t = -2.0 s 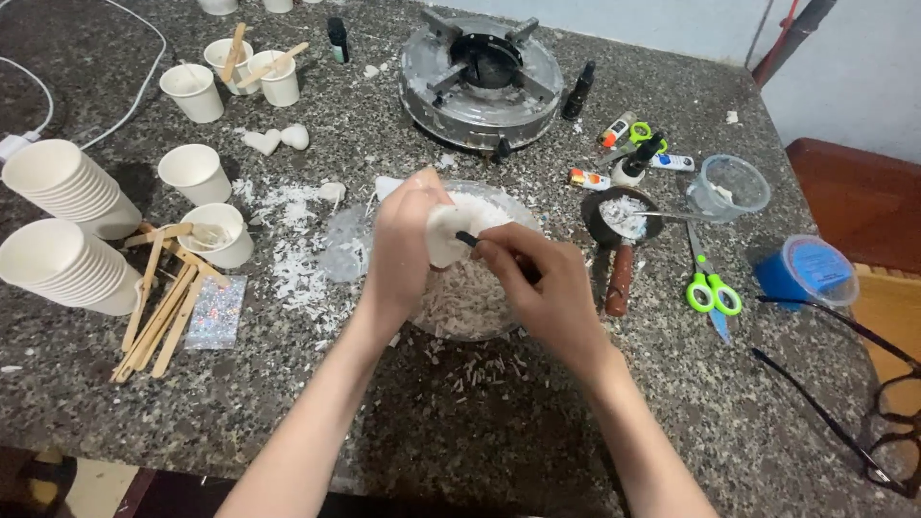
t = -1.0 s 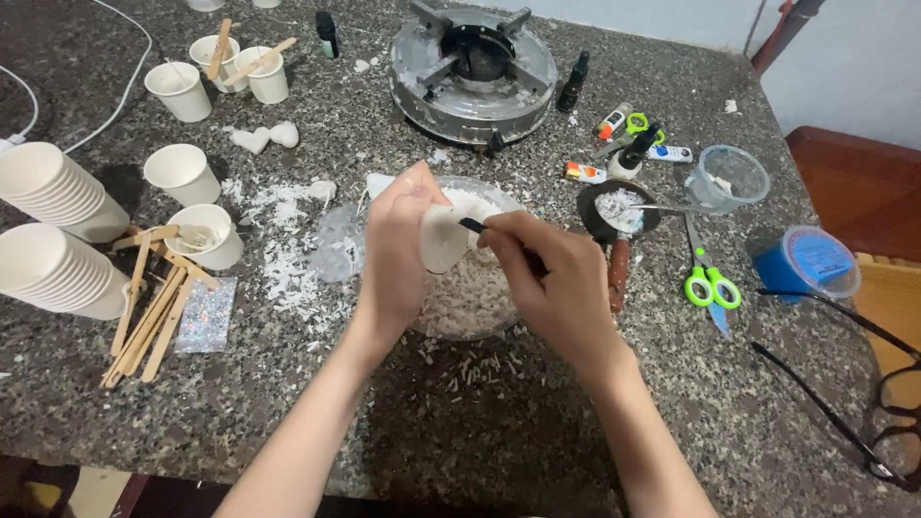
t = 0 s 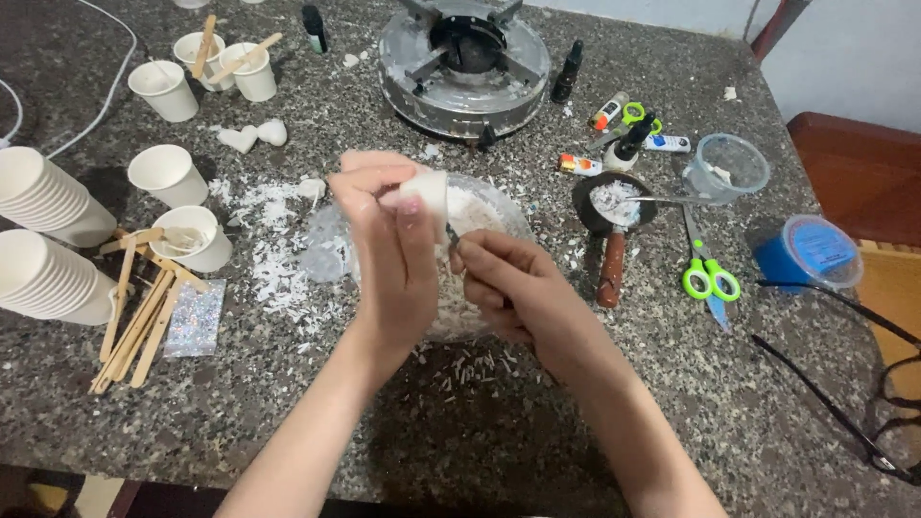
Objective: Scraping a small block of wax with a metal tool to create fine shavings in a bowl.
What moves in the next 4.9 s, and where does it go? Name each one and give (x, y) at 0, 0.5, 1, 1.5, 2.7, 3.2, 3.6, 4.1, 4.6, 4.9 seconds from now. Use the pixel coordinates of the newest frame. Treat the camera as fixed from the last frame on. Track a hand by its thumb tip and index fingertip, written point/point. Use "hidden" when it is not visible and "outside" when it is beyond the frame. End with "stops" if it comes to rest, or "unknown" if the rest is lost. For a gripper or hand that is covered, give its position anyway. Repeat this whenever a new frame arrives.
round white wax block: (424, 201) (443, 194) (429, 184) (438, 202) (438, 205) stops
slim metal craft knife: (453, 237) (480, 205) (493, 201) (450, 228) (449, 231) (458, 225) (461, 220) (450, 231) (463, 221) (465, 217)
left hand: (390, 193)/(414, 171) (421, 171)/(448, 158) (410, 160)/(436, 164) (412, 157)/(442, 190) (406, 163)/(442, 186) (409, 165)/(443, 197) (414, 168)/(449, 198) (409, 157)/(466, 196) (417, 166)/(462, 209) (418, 173)/(462, 208)
right hand: (463, 245)/(447, 268) (494, 213)/(483, 203) (503, 207)/(490, 185) (465, 245)/(465, 192) (462, 249)/(460, 194) (468, 244)/(464, 198) (476, 233)/(465, 198) (463, 253)/(461, 196) (474, 241)/(463, 205) (480, 234)/(466, 199)

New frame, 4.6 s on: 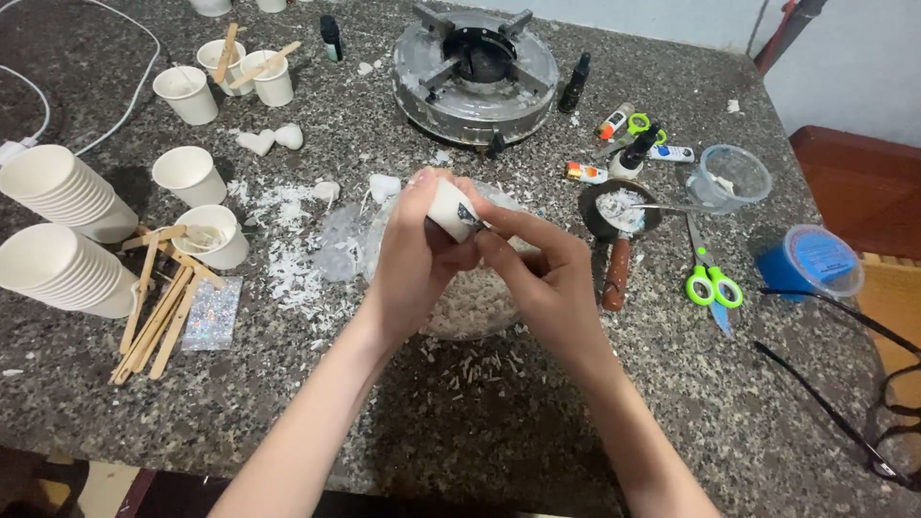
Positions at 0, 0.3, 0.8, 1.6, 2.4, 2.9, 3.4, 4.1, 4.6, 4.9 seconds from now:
round white wax block: (450, 209) (451, 210) (450, 205) (448, 211) (392, 192) (377, 194) (381, 182) (419, 172) (437, 201) (434, 196)
slim metal craft knife: (473, 220) (474, 216) (460, 232) (459, 230) (455, 209) (480, 223) (488, 225) (473, 243) (480, 247) (468, 257)
left hand: (431, 167)/(472, 208) (431, 173)/(472, 208) (424, 164)/(473, 202) (433, 172)/(466, 205) (425, 175)/(397, 190) (421, 187)/(375, 172) (417, 173)/(378, 161) (432, 177)/(432, 144) (435, 193)/(448, 174) (433, 194)/(444, 171)
right hand: (483, 239)/(474, 204) (489, 233)/(477, 199) (476, 252)/(471, 193) (473, 249)/(466, 207) (492, 231)/(467, 216) (491, 234)/(476, 216) (491, 224)/(485, 206) (471, 238)/(470, 224) (476, 245)/(476, 209) (471, 252)/(473, 199)

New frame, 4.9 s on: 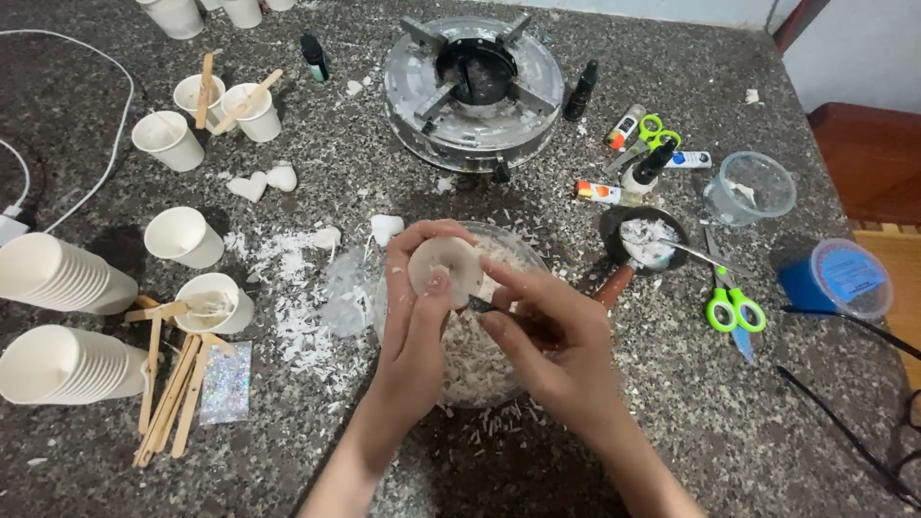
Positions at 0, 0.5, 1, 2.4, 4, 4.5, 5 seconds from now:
round white wax block: (445, 269) (447, 272) (447, 273) (401, 248) stops
slim metal craft knife: (482, 305) (494, 290) (498, 289) (527, 294) stops
left hand: (444, 271)/(453, 238) (444, 271)/(456, 239) (447, 271)/(456, 242) (401, 249)/(392, 210) (398, 255)/(386, 219) (400, 252)/(392, 219) (400, 254)/(395, 217)

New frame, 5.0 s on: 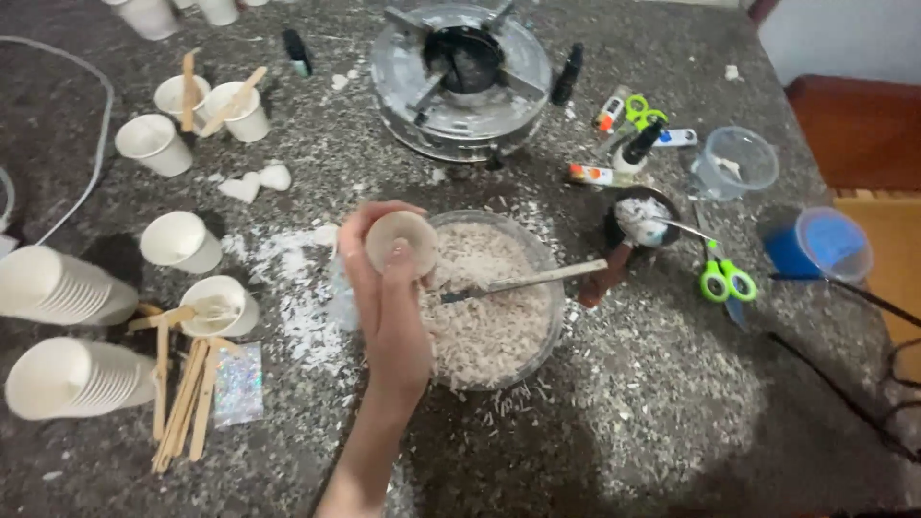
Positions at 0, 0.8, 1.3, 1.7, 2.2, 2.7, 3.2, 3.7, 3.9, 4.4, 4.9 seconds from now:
round white wax block: (401, 245) (394, 242) (411, 247) (424, 265) (419, 259) (425, 259) (404, 273) (399, 248) (402, 244) (427, 257) (424, 260)
slim metal craft knife: (524, 281) (499, 241) (473, 278) (491, 249) (462, 280) (463, 274) (499, 235) (490, 245) (501, 243) (464, 280) (476, 266)
left hand: (403, 247)/(394, 210) (412, 251)/(398, 210) (425, 267)/(402, 217) (433, 288)/(418, 228) (422, 281)/(411, 227) (422, 280)/(424, 227) (410, 273)/(419, 240) (435, 257)/(406, 217) (439, 267)/(401, 213) (411, 266)/(422, 223) (409, 268)/(427, 229)
right hand: (779, 294)/(722, 237) (519, 263)/(511, 248) (491, 299)/(477, 264) (510, 275)/(494, 252) (493, 299)/(473, 276) (493, 293)/(474, 272) (518, 268)/(507, 248) (513, 263)/(498, 244) (523, 260)/(498, 234) (483, 288)/(467, 275) (498, 282)/(481, 273)

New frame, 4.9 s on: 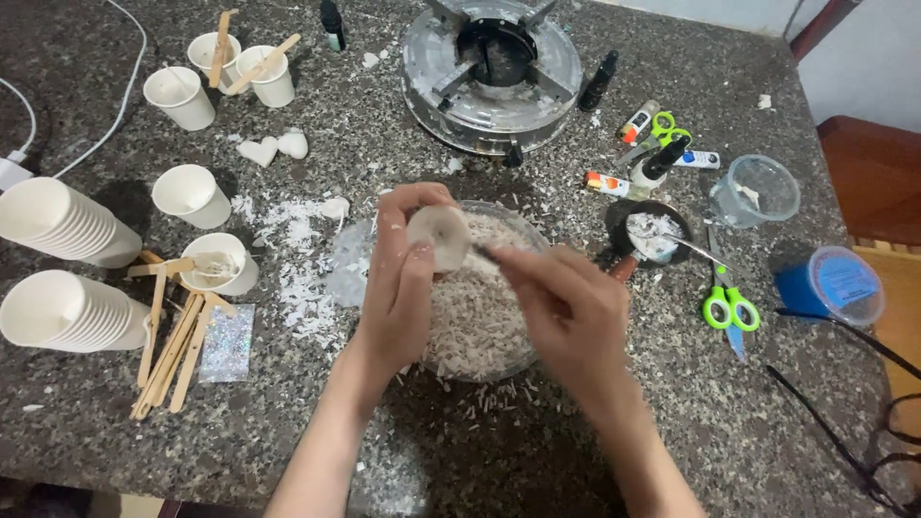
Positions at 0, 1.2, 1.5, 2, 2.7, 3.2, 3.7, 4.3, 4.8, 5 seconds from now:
round white wax block: (437, 236) (440, 239) (452, 250) (439, 238) (442, 237) (432, 236) (439, 242) (427, 228) (442, 232) (443, 234)
slim metal craft knife: (486, 253) (476, 255) (502, 230) (470, 260) (473, 258) (457, 268) (472, 258) (470, 267) stops
right hand: (507, 270)/(492, 258) (494, 266)/(480, 253) (520, 248)/(505, 239) (485, 268)/(473, 254) (488, 267)/(476, 255) (484, 277)/(473, 269) (495, 269)/(480, 255) stops

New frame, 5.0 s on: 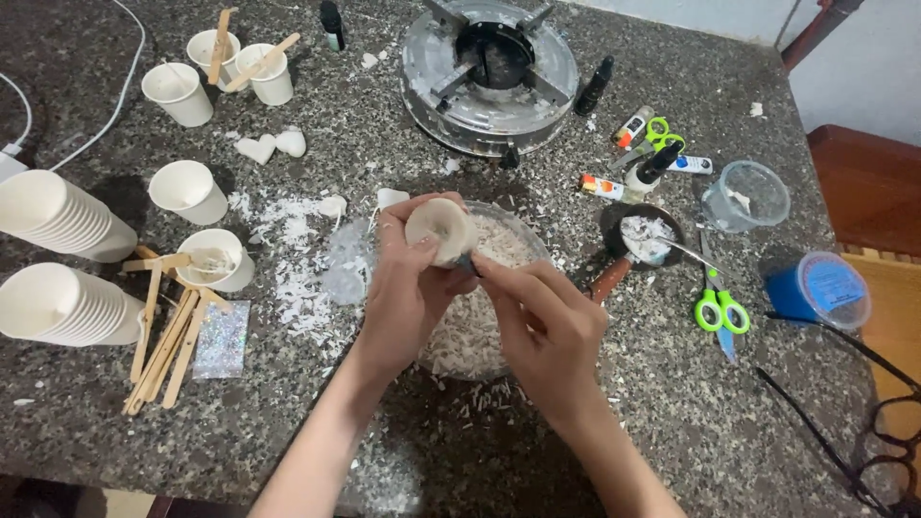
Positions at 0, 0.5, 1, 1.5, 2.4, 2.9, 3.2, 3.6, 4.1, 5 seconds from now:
slim metal craft knife: (469, 265) (464, 266) (469, 268) (486, 252) (471, 264) (468, 261) (465, 266) (480, 256) (467, 263) (460, 265)
left hand: (433, 240)/(439, 210) (425, 237)/(429, 206) (431, 243)/(439, 212) (421, 236)/(428, 201) (440, 248)/(440, 213) (433, 243)/(436, 210) (437, 248)/(438, 215) (426, 248)/(432, 211) (441, 252)/(449, 227) (435, 243)/(439, 210)
right hand: (492, 271)/(476, 259) (483, 275)/(472, 262) (492, 275)/(479, 262) (502, 267)/(490, 249) (494, 273)/(481, 273) (497, 274)/(485, 274) (491, 275)/(479, 278) (502, 272)/(493, 270) (494, 272)/(483, 274) (486, 273)/(475, 273)

